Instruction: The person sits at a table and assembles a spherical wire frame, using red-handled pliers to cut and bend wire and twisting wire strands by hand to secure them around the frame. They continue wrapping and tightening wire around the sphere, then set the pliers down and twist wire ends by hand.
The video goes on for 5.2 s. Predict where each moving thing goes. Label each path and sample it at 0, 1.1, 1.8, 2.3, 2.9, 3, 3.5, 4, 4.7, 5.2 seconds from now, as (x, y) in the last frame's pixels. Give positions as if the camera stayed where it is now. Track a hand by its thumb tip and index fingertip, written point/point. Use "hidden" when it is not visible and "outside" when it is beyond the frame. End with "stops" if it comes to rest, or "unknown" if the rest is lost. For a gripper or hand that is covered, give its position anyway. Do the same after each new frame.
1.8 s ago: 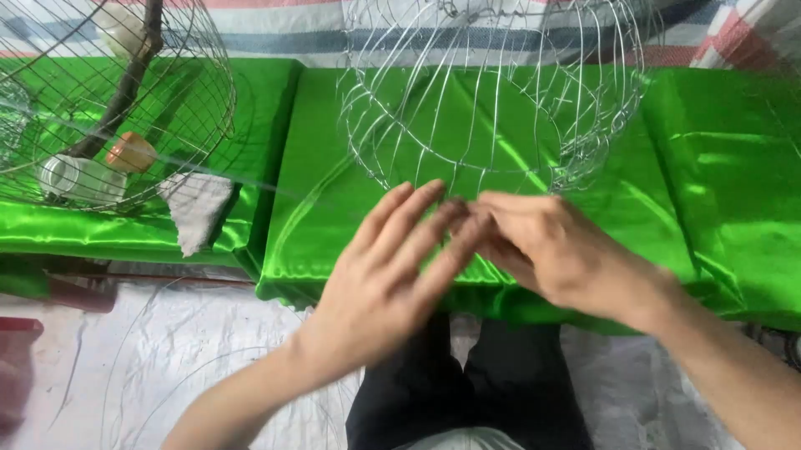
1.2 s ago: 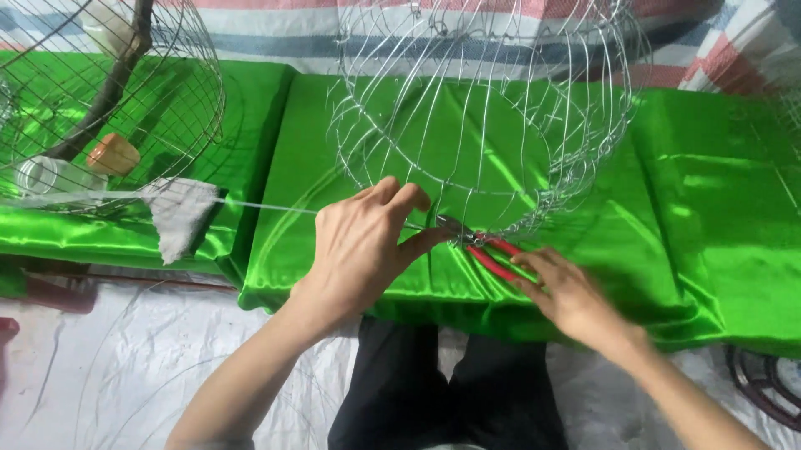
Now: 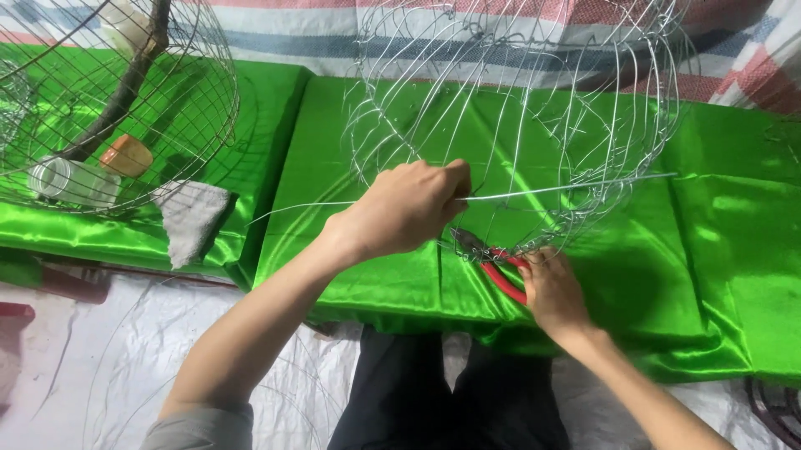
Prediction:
red-handled pliers: (492, 261) (731, 331) (736, 201) (760, 206) (782, 231) (777, 241) (728, 267) (679, 284) (661, 298) (653, 290)
long silver wire strand: (473, 199) (474, 299) (492, 241) (578, 237) (650, 242) (618, 251) (587, 273) (554, 289) (546, 292) (543, 288)
left hand: (460, 202)/(457, 197) (518, 334)/(472, 238) (514, 273)/(530, 298) (586, 253)/(630, 308) (668, 249)/(642, 310) (650, 259)/(620, 312) (619, 282)/(602, 336) (574, 298)/(559, 343) (551, 300)/(554, 325) (546, 297)/(556, 306)
right hand: (522, 271)/(523, 257) outside/(656, 341) (718, 205)/(676, 184) (751, 228)/(709, 179) (769, 262)/(750, 267) (766, 271)/(748, 278) (726, 302)/(713, 305) (675, 311)/(687, 326) (660, 327)/(668, 299) (654, 319)/(648, 309)

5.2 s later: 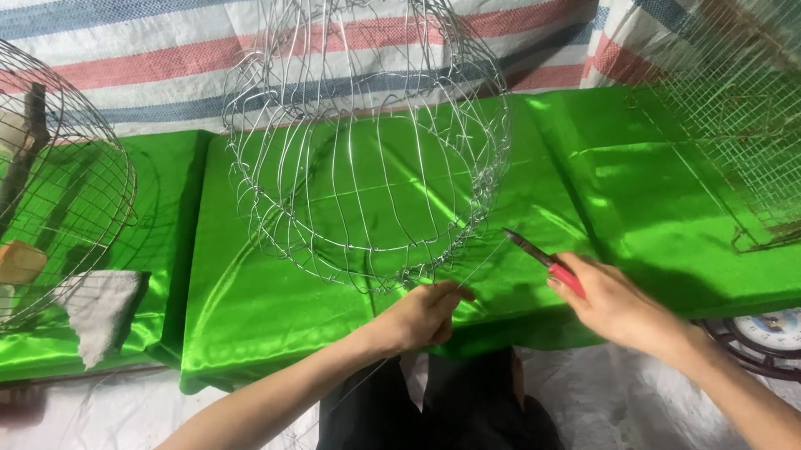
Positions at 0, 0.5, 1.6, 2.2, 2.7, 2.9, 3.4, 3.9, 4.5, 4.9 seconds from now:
red-handled pliers: (551, 264) (534, 282) (537, 300) (542, 291) (539, 297) (556, 311) (475, 334) (317, 313) stops
long silver wire strand: (458, 288) (405, 401) (452, 295) (454, 295) (431, 301) (443, 319) (301, 275) (249, 276) (246, 299) (246, 298)
left hand: (457, 296)/(472, 301) (469, 317)/(488, 327) (449, 303)/(470, 298) (449, 302)/(468, 299) (434, 312)/(452, 319) (430, 334)/(450, 342) (284, 310)/(305, 272) (226, 304)/(257, 280) (223, 325)/(246, 305) (220, 321)/(246, 301)
right hand: (556, 290)/(553, 282) (575, 289)/(568, 276) (535, 299)/(499, 306) (540, 284)/(506, 295) (538, 302)/(507, 311) (565, 320)/(517, 315) (490, 336)/(425, 335) (325, 318)/(275, 315) (325, 303)/(292, 328) (322, 305)/(283, 326)

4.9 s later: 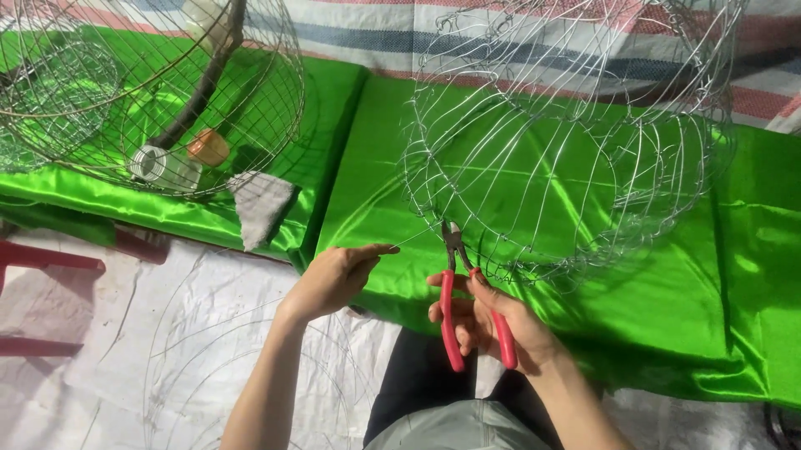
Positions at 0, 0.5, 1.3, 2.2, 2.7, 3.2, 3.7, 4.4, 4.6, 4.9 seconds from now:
red-handled pliers: (467, 288) (460, 281) (455, 295) (446, 289) (446, 291) (436, 294) (432, 286) (451, 290) stops
long silver wire strand: (398, 246) (394, 249) (276, 293) (265, 303) (262, 296) (234, 288) (401, 246) (405, 239) stops
left hand: (376, 259)/(396, 248) (373, 261)/(392, 252) (412, 244)/(428, 239) (402, 242)/(416, 235) (403, 249)/(416, 242) (392, 256)/(404, 255) (397, 256)/(406, 251) (400, 256)/(416, 250) (407, 251)/(416, 245) (410, 251)/(416, 250)
right hand: (472, 280)/(430, 284) (464, 274)/(431, 283) (461, 286)/(419, 292) (448, 280)/(415, 293) (446, 283)/(422, 297) (427, 291)/(423, 306) (435, 302)/(439, 287) (437, 297)/(445, 317) (435, 297)/(445, 311) (436, 291)/(441, 303)

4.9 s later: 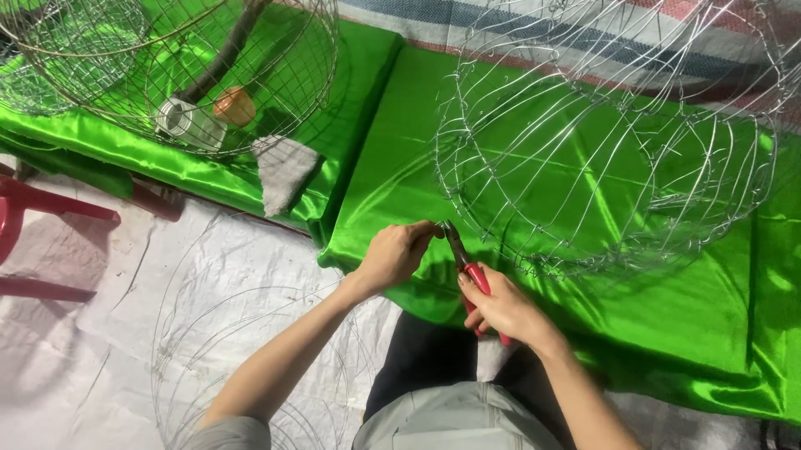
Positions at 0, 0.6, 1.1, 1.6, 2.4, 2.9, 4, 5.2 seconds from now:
red-handled pliers: (471, 274) (474, 280) (468, 278) (456, 263) (451, 264) (449, 264) (463, 270) (454, 259)
right hand: (460, 278)/(461, 290) (463, 284)/(462, 293) (456, 278)/(464, 309) (448, 268)/(451, 287) (455, 281)/(456, 295) (456, 280)/(457, 285) (452, 273)/(456, 272) (450, 276)/(454, 263)

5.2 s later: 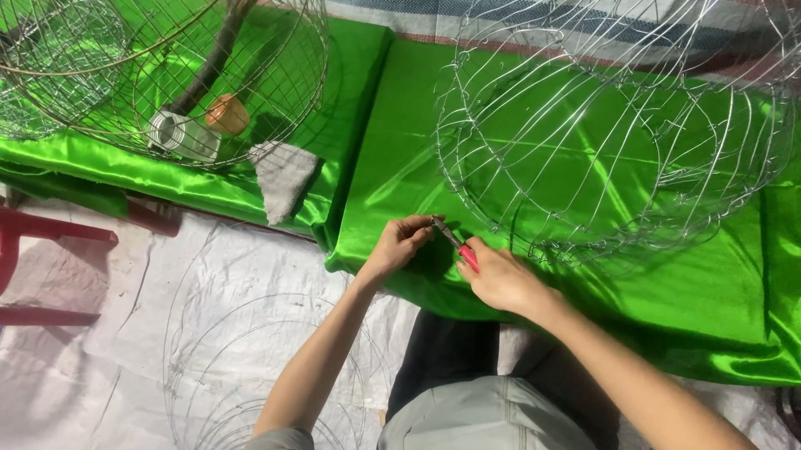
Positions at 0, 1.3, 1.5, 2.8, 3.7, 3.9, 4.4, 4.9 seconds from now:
left hand: (435, 228)/(443, 216) (432, 227)/(440, 215) (433, 226)/(441, 214) (426, 227)/(438, 220) (427, 231)/(439, 223) (429, 231)/(439, 224) (427, 230)/(437, 227) (428, 229)/(436, 234)
right hand: (462, 269)/(464, 256) (454, 271)/(460, 276) (447, 267)/(449, 282) (455, 266)/(453, 281) (450, 259)/(452, 267) (451, 258)/(454, 272) (455, 266)/(458, 282) (454, 270)/(459, 287)

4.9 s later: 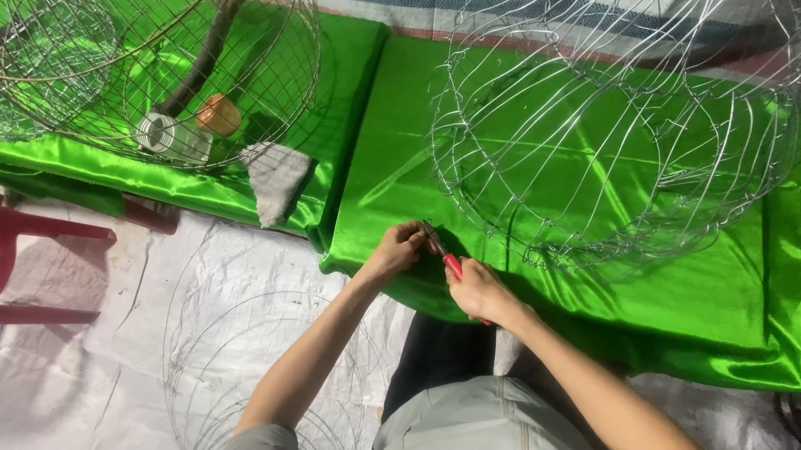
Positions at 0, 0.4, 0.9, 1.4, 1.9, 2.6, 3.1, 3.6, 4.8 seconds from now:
red-handled pliers: (451, 261) (451, 262) (448, 260) (480, 262) (466, 254) (456, 260) (464, 269) (460, 266) (451, 263)
left hand: (423, 233)/(431, 237) (424, 234)/(434, 240) (421, 234)/(429, 236) (423, 225)/(428, 239) (411, 224)/(439, 236) (422, 227)/(419, 246) (430, 222)/(438, 222) (431, 222)/(437, 225) (428, 216)/(427, 239)
right hand: (449, 274)/(454, 291) (452, 277)/(457, 291) (450, 277)/(458, 289) (480, 281)/(483, 278) (457, 264)/(465, 268) (446, 271)/(453, 273) (451, 275)/(452, 275) (443, 266)/(456, 291) (445, 271)/(454, 283)

